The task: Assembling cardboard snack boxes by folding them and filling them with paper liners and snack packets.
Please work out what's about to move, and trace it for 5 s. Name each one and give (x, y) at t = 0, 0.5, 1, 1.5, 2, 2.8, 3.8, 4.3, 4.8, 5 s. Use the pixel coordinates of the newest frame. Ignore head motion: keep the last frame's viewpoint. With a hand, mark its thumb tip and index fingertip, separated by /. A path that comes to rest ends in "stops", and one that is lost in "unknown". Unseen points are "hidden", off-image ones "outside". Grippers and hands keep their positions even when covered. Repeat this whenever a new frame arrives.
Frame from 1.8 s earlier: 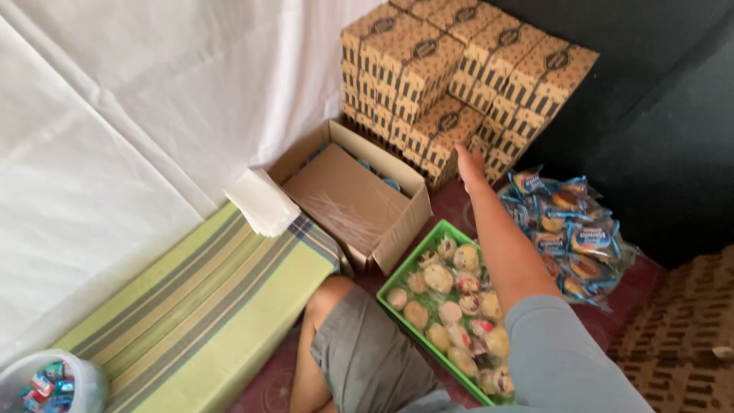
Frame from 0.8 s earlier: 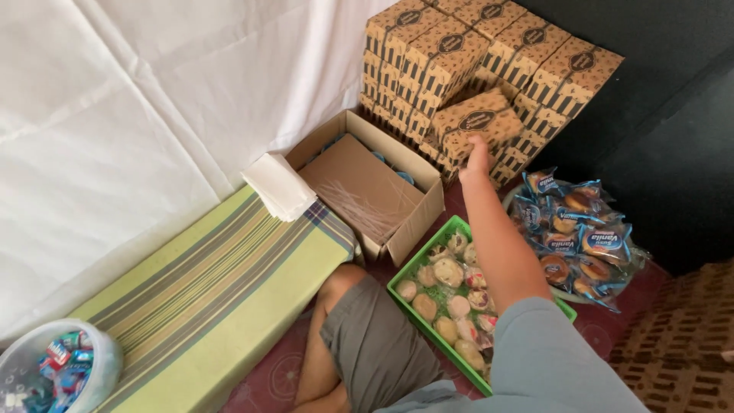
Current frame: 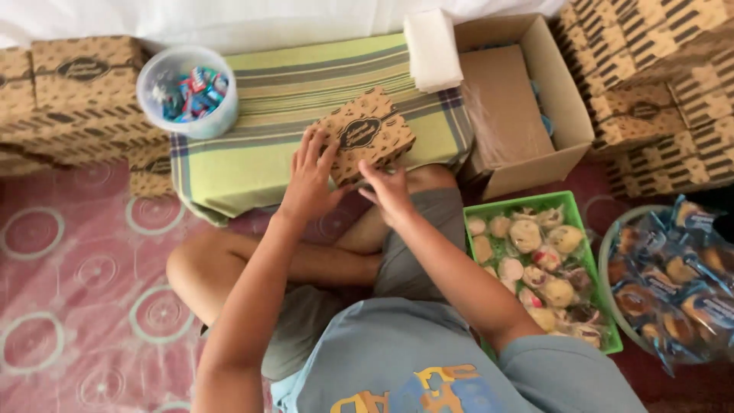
patterned cardboard snack box: (362, 137) (347, 143) (329, 125) (326, 119) (326, 119) (328, 125) (318, 106) (317, 106) (320, 113) (323, 124)
left hand: (351, 187)/(335, 139) (328, 175)/(311, 132) (250, 58)/(293, 87) (261, 74)/(267, 93) (312, 126)/(305, 105) (319, 112)/(315, 106) (269, 76)/(251, 63) (251, 64)/(247, 56) (288, 106)/(265, 87) (293, 123)/(270, 92)
right hand: (362, 158)/(393, 161) (375, 167)/(399, 145) (371, 167)/(387, 151) (373, 132)/(382, 122) (336, 103)/(337, 100) (337, 107)/(336, 103) (352, 68)/(360, 46) (365, 47)/(366, 33) (362, 89)/(372, 65) (361, 112)/(362, 90)

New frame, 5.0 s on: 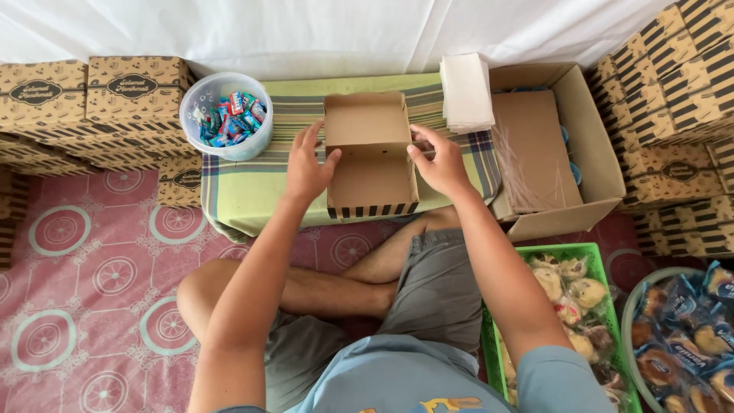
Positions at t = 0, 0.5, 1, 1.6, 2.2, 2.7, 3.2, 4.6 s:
patterned cardboard snack box: (369, 157) (372, 147) (370, 134) (365, 137) (364, 140) (361, 139) stops
left hand: (341, 153)/(322, 122) (357, 222)/(319, 152) (353, 198)/(327, 132) (357, 205)/(322, 144) (358, 207)/(319, 146) (357, 208)/(316, 146) (362, 214)/(312, 147) (358, 213)/(311, 148)
right hand: (409, 149)/(412, 128) (457, 210)/(459, 201) (588, 319)/(597, 314) (511, 134)/(519, 123) (485, 121)/(493, 110) (483, 104)/(495, 96) (475, 109)/(483, 101) (487, 102)/(488, 96)

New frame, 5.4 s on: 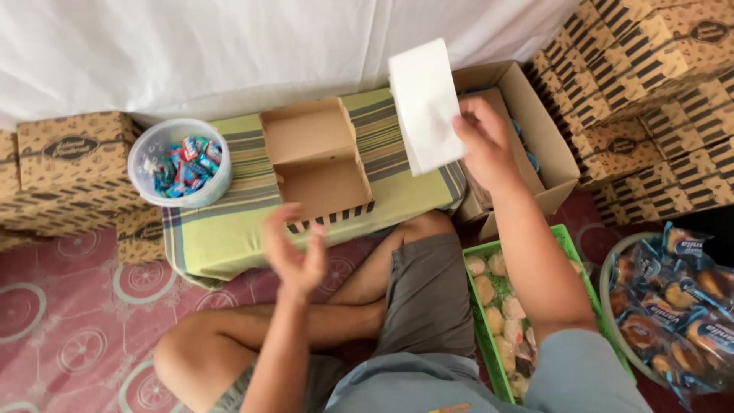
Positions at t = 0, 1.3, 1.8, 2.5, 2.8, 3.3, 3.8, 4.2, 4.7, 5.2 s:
white paper napkin: (427, 107) (400, 297) (381, 317) (383, 346) (389, 346) (389, 366) (388, 320) (395, 322) (391, 342) (389, 367)
left hand: (325, 226)/(297, 203) (344, 334)/(341, 308) (323, 318)/(363, 304) (377, 350)/(358, 325) (385, 359)/(362, 325) (321, 326)/(372, 315) (370, 331)/(365, 315) (359, 338)/(348, 324) (365, 351)/(350, 342) (388, 385)/(381, 363)
right hand: (456, 120)/(452, 109) (472, 293)/(467, 280) (429, 323)/(429, 314) (398, 345)/(402, 338) (404, 338)/(405, 341) (407, 344)/(412, 334) (426, 304)/(436, 300) (437, 302)/(452, 293) (425, 334)/(444, 329) outside/(380, 388)

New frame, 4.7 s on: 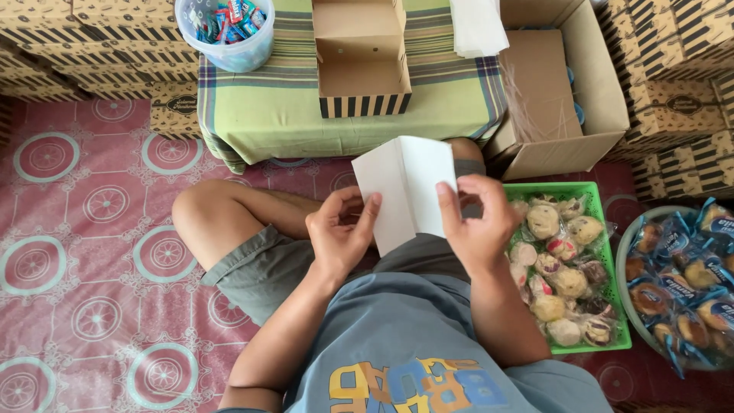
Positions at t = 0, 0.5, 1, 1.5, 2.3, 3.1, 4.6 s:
white paper napkin: (406, 190) (402, 195) (395, 212) (395, 220) (390, 220) (391, 228) (379, 218)
left hand: (380, 199)/(367, 191) (397, 224)/(394, 203) (384, 212)/(384, 207) (370, 206)/(370, 200) (361, 212)/(361, 204) (374, 220)/(358, 194) (391, 224)/(390, 191)
right hand: (440, 183)/(460, 181) (394, 224)/(392, 199) (419, 196)/(414, 177) (417, 200)/(414, 202) (417, 206)/(415, 216) (417, 206)/(416, 216) (394, 207)/(395, 207)

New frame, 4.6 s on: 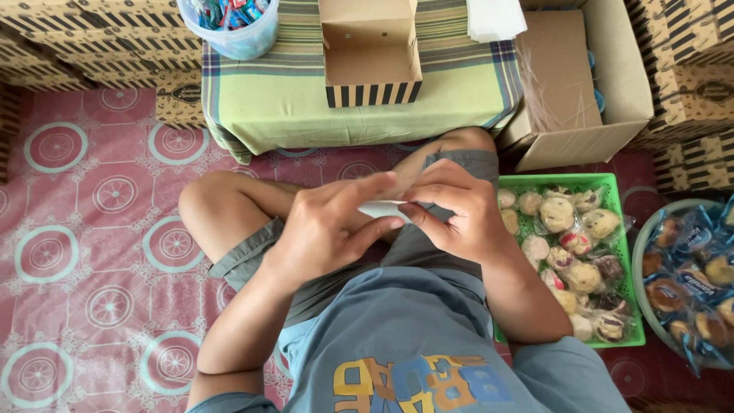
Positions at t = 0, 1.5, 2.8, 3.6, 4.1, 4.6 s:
white paper napkin: (384, 210) (389, 220) (399, 215) (410, 222) (425, 194) (413, 211)
left hand: (396, 217)/(396, 182) (391, 187)/(399, 173) (381, 207)/(379, 170) (397, 202)/(405, 176) (395, 229)/(373, 142) (408, 201)/(392, 161)
right hand: (399, 198)/(401, 199) (404, 190)/(405, 195) (429, 197)/(427, 194) (431, 194)/(429, 195) (459, 186)/(459, 184) (451, 186)/(451, 188)

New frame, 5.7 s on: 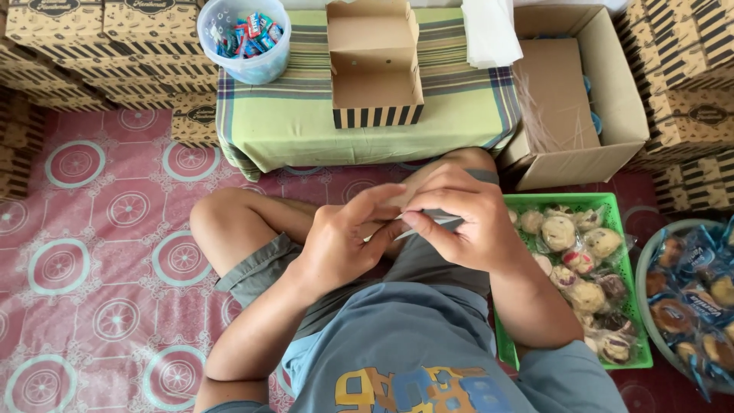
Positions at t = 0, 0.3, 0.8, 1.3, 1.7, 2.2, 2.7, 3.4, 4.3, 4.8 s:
white paper napkin: (415, 226) (417, 219) (426, 205) (432, 186) (413, 205) (410, 218) (413, 208) (413, 222) (418, 230) (415, 229)
left hand: (407, 225)/(406, 187) (395, 221)/(399, 191) (368, 214)/(372, 192) (399, 222)/(381, 167) (400, 215)/(396, 189) (386, 219)/(384, 192) (396, 215)/(391, 185) (390, 217)/(383, 186) (407, 215)/(404, 191) (407, 216)/(403, 188)
right hand: (404, 208)/(405, 211) (442, 195)/(443, 195) (480, 182)/(484, 184) (511, 166)/(504, 165) (428, 214)/(438, 148) (432, 196)/(430, 193) (433, 197)/(436, 196) (436, 191)/(434, 196) (415, 207)/(418, 205) (417, 208)/(419, 209)

